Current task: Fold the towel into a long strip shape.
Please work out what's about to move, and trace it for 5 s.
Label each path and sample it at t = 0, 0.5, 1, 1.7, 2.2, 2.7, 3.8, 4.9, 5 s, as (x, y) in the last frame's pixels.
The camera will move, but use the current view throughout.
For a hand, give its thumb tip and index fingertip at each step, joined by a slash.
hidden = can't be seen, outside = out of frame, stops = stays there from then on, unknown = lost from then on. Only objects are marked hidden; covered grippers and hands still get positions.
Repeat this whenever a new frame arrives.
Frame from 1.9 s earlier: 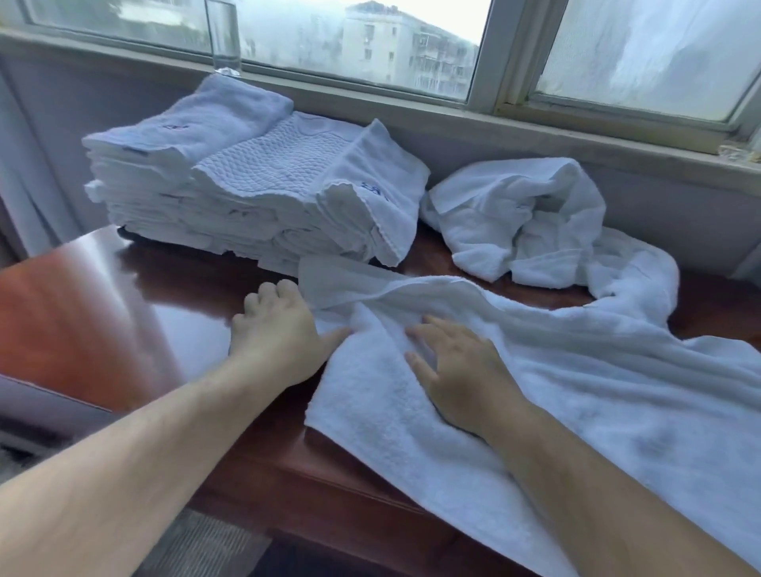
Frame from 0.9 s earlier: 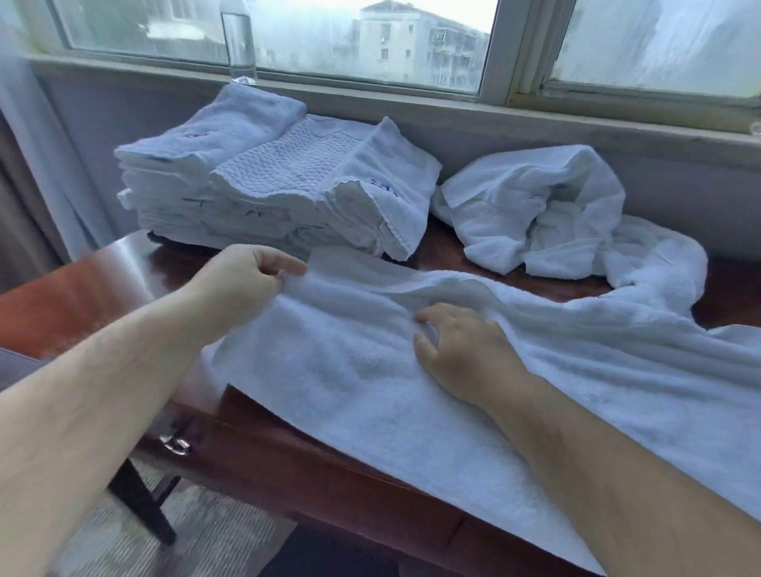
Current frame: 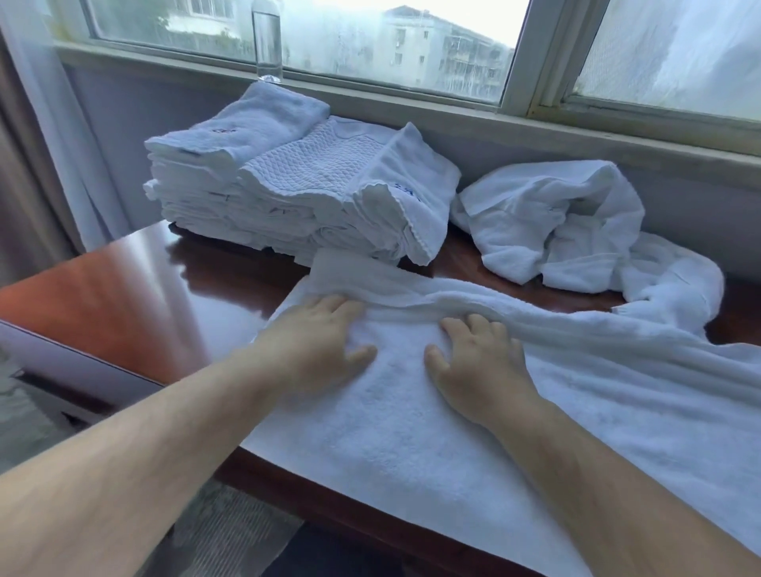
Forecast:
white towel with red flower logo: (523, 404) (531, 404) (524, 428) (573, 438) (593, 435) (604, 439) (604, 456) (555, 430) (537, 425)
left hand: (373, 346)/(365, 305) (403, 345)/(415, 313) (520, 368)/(515, 343) (701, 397)/(691, 367) (700, 400)/(680, 353) (687, 320)/(700, 372) (688, 399)/(693, 435) (509, 333)/(532, 303) (470, 321)/(492, 286)
right hand: (432, 342)/(440, 319) (442, 337)/(456, 312) (613, 361)/(628, 345) outside/(727, 322) outside outside outside (569, 370)/(577, 334) (557, 373)/(571, 326)

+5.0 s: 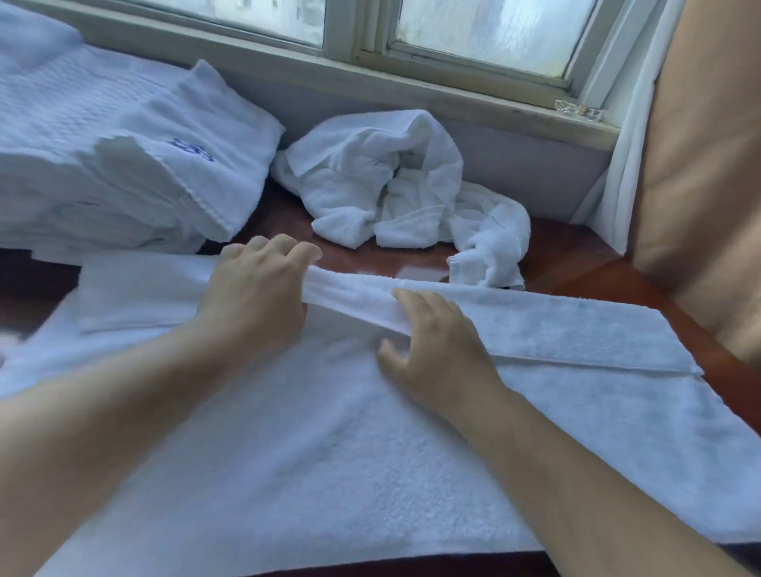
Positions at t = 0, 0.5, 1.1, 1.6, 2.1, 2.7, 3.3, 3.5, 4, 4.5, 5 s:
white towel with red flower logo: (369, 399) (302, 403) (285, 408) (313, 411) (359, 411) (312, 428) (324, 422) (314, 430) (310, 369) (329, 339) (353, 345)
left hand: (290, 300)/(311, 256) (75, 258)/(130, 235) outside/(84, 321) (248, 321)/(279, 285) (295, 343)/(301, 298) (28, 500)/(67, 469) outside/(43, 509) outside/(29, 502) (37, 282)/(34, 299) (95, 265)/(100, 249) (245, 320)/(265, 279)
right hand: (380, 341)/(393, 287) (285, 298)/(286, 297) (317, 351)/(271, 334) (349, 366)/(324, 317) (503, 364)/(470, 337) (168, 502)/(182, 478) (241, 570)/(200, 511) (251, 520)/(202, 500) (297, 326)/(302, 334) (289, 295)/(307, 302) (428, 347)/(417, 332)

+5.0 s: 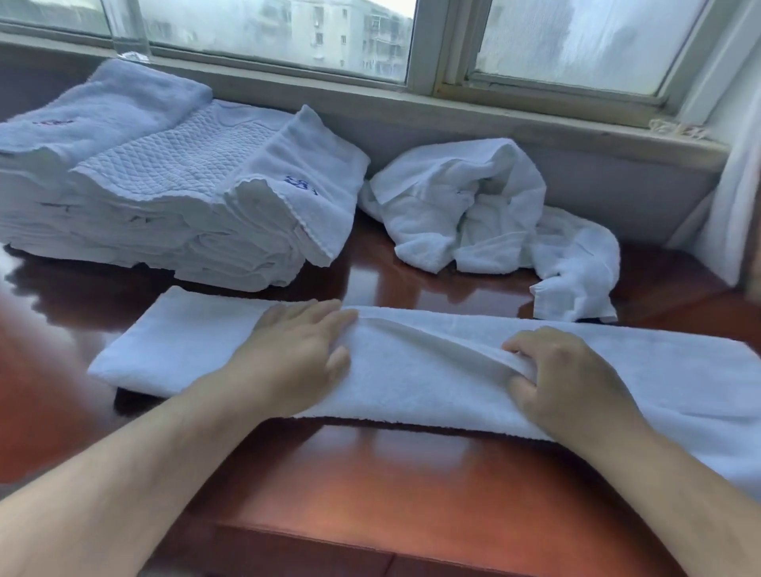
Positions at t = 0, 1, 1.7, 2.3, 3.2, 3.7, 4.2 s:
white towel with red flower logo: (440, 369) (424, 361) (449, 382) (462, 387) (417, 376) (397, 364) (387, 364)
left hand: (342, 340)/(357, 301) (471, 336)/(463, 338) (565, 356)/(546, 361) (535, 333)/(492, 336) (417, 318)/(378, 325) (369, 300)/(370, 294) (351, 322)/(359, 292)
right hand: (515, 376)/(503, 360) (752, 392)/(739, 388) outside (727, 346)/(735, 381) (454, 328)/(457, 326) (436, 314)/(436, 303) (458, 347)/(456, 312)

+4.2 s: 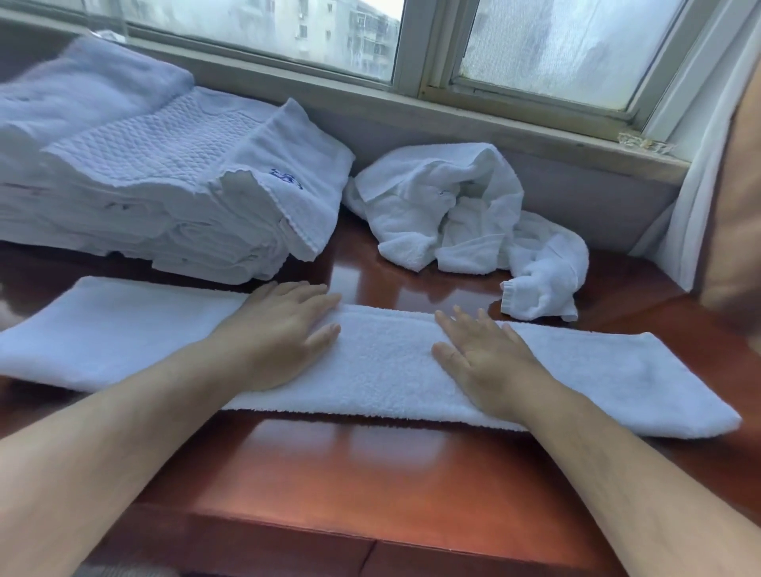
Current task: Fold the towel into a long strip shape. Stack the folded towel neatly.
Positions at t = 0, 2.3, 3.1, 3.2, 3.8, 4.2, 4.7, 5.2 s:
white towel with red flower logo: (369, 360) (430, 374) (504, 358) (511, 375) (546, 369) (547, 388) (539, 386) (494, 385)
left hand: (335, 318)/(343, 289) (279, 177)/(291, 185) (472, 299)/(461, 261) (488, 348)/(471, 305) (549, 337)/(535, 287) (556, 372)/(544, 329) (547, 364)/(536, 323) (488, 365)/(498, 331)
right hand: (438, 344)/(437, 311) (270, 329)/(295, 306) (582, 318)/(570, 318) (581, 358)/(567, 352) (636, 295)/(626, 306) (664, 362)/(685, 382) (598, 339)/(593, 326) (568, 360)/(595, 347)

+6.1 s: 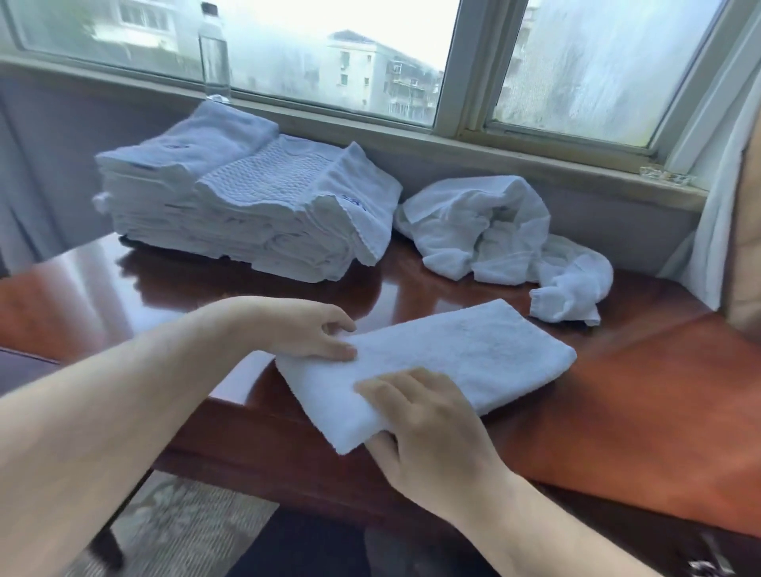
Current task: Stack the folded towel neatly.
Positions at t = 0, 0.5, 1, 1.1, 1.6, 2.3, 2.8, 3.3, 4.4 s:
white towel with red flower logo: (428, 363) (431, 269) (398, 203) (386, 242) (338, 271) (300, 170) (269, 148) (272, 170) (272, 180)
left hand: (357, 352)/(358, 333) (366, 199)/(388, 213) outside (370, 116)/(383, 153) (326, 227)/(332, 229) (261, 214)/(275, 201) (216, 132)/(217, 140) (227, 149)/(216, 130) (284, 160)/(274, 154)
right hand: (371, 419)/(361, 394) (480, 179)/(455, 205) outside (482, 22)/(452, 61) (376, 209)/(374, 201) (331, 85)/(332, 79) (305, 96)/(309, 94) (306, 147)/(307, 151) (284, 148)/(300, 144)

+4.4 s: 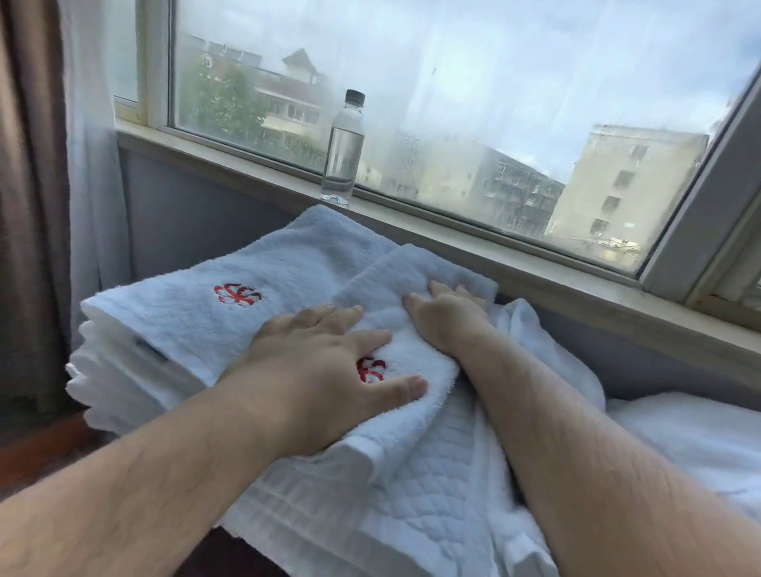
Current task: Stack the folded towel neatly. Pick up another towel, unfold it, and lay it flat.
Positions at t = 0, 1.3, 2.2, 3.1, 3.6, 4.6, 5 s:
white towel with red flower logo: (380, 351) outside outside outside hidden hidden hidden
left hand: (430, 382)/(398, 320) outside outside outside outside outside outside
right hand: (409, 291)/(431, 280) outside outside outside unknown

